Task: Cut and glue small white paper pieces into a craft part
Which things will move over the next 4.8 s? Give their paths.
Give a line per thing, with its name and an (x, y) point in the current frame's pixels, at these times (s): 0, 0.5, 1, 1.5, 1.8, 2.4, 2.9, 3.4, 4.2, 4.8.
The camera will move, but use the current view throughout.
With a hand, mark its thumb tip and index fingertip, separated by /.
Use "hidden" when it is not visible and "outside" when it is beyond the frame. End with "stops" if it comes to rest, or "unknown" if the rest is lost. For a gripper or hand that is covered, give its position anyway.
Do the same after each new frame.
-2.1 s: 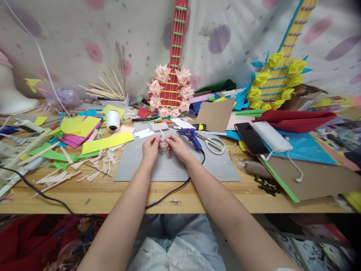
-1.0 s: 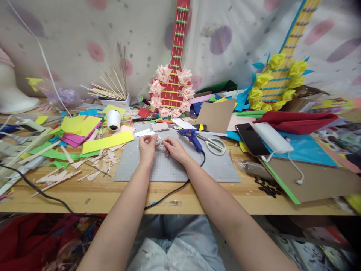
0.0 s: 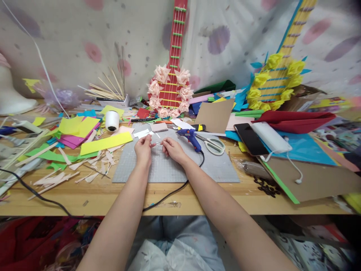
small white paper roll: (159, 137) (168, 131) (161, 135) (160, 141) (160, 136) (161, 136) (154, 133) (165, 134) stops
left hand: (151, 134)/(151, 136) (161, 140)/(158, 138) (160, 134)/(160, 134) (161, 133)/(159, 138) (161, 133)/(161, 134) (160, 134)/(159, 135) (153, 130)/(152, 132) (164, 134)/(162, 134) (145, 129)/(144, 129) (133, 129)/(131, 131)
right hand: (163, 142)/(161, 145) (167, 138)/(167, 140) (162, 141)/(164, 144) (161, 143)/(163, 146) (161, 143)/(163, 146) (162, 144)/(162, 146) (164, 141)/(164, 144) (171, 137)/(169, 140) stops

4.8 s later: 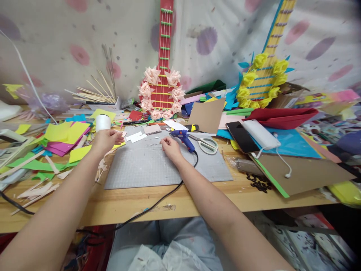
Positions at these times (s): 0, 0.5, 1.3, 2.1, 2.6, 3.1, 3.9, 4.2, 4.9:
blue hot glue gun: (182, 136) (182, 136) (182, 136) (182, 136) (182, 136) (182, 136) (182, 135) (177, 136) (171, 142)
white paper strip: (133, 136) (133, 136) (137, 135) (144, 136) (158, 150) (163, 152) stops
left hand: (124, 133)/(122, 136) (132, 141)/(130, 139) (132, 141)/(134, 136) (141, 141)/(145, 130) (146, 140)/(145, 138) (156, 145)/(156, 146) (150, 141)/(151, 141) (147, 145)/(150, 145) (148, 146)/(151, 147)
right hand: (162, 141)/(161, 144) (161, 141)/(160, 144) (161, 141)/(160, 145) (157, 139)/(159, 131) (162, 149)/(161, 149) (169, 150)/(171, 147) (178, 141)/(182, 140) (172, 142)/(173, 144) (167, 147)/(169, 150)

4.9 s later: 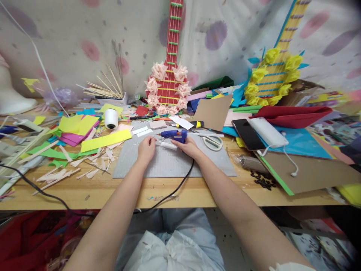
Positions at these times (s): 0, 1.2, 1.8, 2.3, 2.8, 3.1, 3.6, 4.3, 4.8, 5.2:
blue hot glue gun: (176, 136) (175, 136) (176, 135) (179, 134) (189, 130) stops
white paper strip: (169, 145) (169, 145) (169, 145) (169, 145) (169, 145) (169, 145) (169, 145) (163, 145) (163, 148) (158, 141)
right hand: (172, 140)/(174, 144) (171, 141)/(174, 145) (172, 140)/(174, 143) (174, 138)/(176, 141) (184, 135)/(189, 134) (190, 143)/(198, 140) (171, 148)/(168, 140) (169, 149)/(164, 140) (165, 149)/(161, 142) (157, 142)/(159, 142)

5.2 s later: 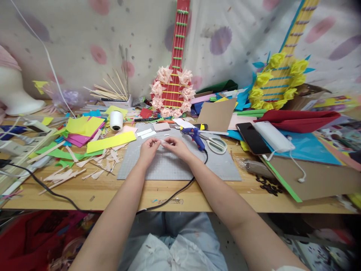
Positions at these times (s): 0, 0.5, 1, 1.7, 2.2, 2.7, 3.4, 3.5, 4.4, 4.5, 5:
white paper strip: (164, 143) (166, 142) (166, 142) (166, 141) (171, 145) (171, 146) (162, 138) (162, 138) (164, 136) (166, 134) (162, 137)
left hand: (161, 141)/(159, 143) (159, 142)/(160, 139) (163, 143)/(164, 142) (163, 144)/(164, 141) (161, 144)/(165, 140) (162, 148)/(168, 141) (157, 136)/(156, 133) (158, 136)/(157, 133) (165, 139)/(163, 136) (166, 139)/(164, 136) (158, 138)/(160, 136)
right hand: (162, 145)/(163, 144) (166, 141)/(168, 144) (166, 141)/(168, 144) (167, 141)/(168, 145) (169, 137)/(170, 144) (168, 134)/(170, 139) (165, 141)/(164, 140) (164, 141)/(163, 140) (166, 145)/(164, 144) (167, 145)/(166, 144) (168, 145)/(167, 145)

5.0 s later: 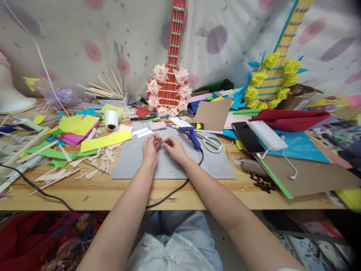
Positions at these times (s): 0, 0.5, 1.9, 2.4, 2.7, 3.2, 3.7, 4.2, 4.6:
white paper strip: (157, 136) (160, 133) (162, 132) (161, 131) (165, 137) (166, 137) (167, 136) (165, 131) (164, 135)
left hand: (154, 137)/(156, 135) (155, 135)/(157, 134) (159, 136)/(157, 131) (159, 136)/(156, 132) (164, 138)/(162, 134) (164, 138)/(161, 135) (165, 139)/(155, 137) (161, 137)/(154, 134) (161, 136)/(155, 133)
right hand: (164, 144)/(163, 144) (164, 145)/(161, 145) (165, 145)/(163, 147) (163, 144)/(162, 145) (170, 134)/(169, 135) (170, 134)/(170, 133) (170, 133)/(170, 133) (162, 140)/(164, 140) (162, 142)/(164, 142)

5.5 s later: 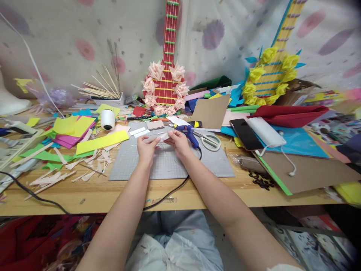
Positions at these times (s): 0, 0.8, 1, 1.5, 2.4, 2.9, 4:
left hand: (160, 138)/(148, 137) (160, 136)/(148, 137) (159, 136)/(149, 138) (159, 135)/(154, 133) (162, 138)/(154, 137) (163, 135)/(153, 136) (162, 134)/(159, 136)
right hand: (168, 131)/(170, 134) (165, 134)/(167, 132) (159, 141)/(163, 135) (160, 140)/(165, 136) (165, 134)/(167, 137) (165, 134)/(166, 136) (159, 140)/(162, 140)

